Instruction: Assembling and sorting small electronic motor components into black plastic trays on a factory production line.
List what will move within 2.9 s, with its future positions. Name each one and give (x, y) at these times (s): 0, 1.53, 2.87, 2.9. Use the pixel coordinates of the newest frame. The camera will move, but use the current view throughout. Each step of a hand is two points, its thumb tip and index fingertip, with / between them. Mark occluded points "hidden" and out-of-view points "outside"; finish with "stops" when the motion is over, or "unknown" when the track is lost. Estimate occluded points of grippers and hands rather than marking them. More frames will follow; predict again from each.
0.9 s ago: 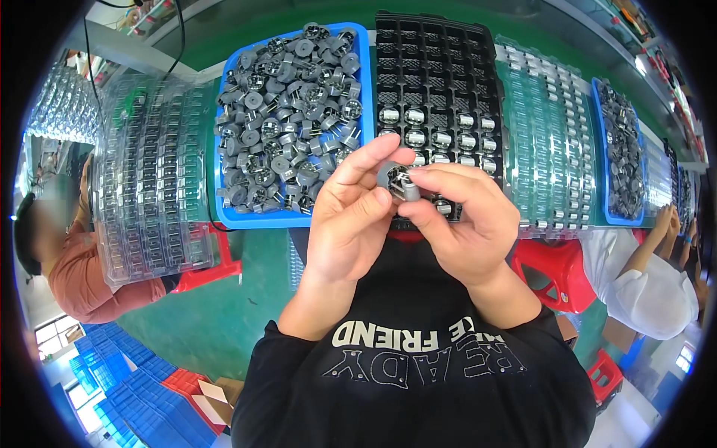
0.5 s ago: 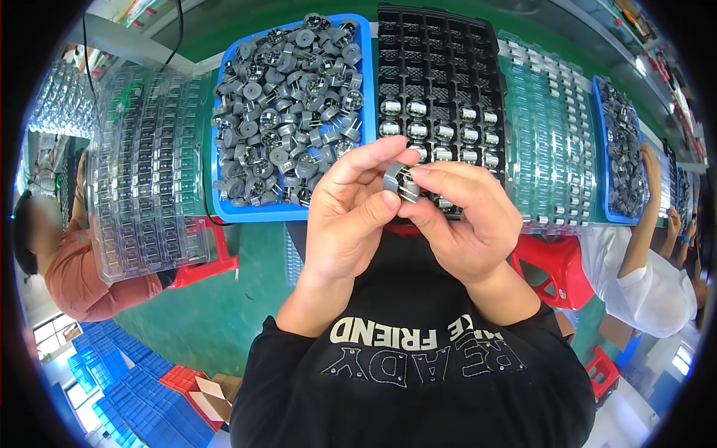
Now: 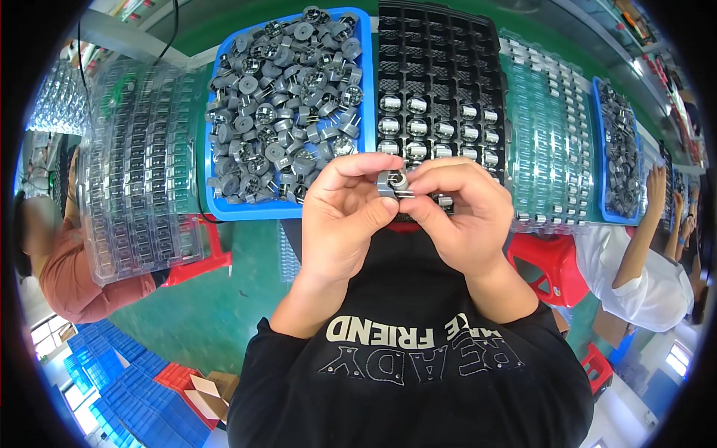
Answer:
gray round motor component with metal pins: hidden (281, 159) (398, 185) (399, 186)
left hand: (392, 205)/(382, 153) (289, 174)/(282, 143) (377, 194)/(391, 149) (378, 195)/(392, 151)
right hand: (406, 197)/(419, 181) (518, 71)/(520, 65) (401, 213)/(411, 173) (401, 212)/(411, 173)

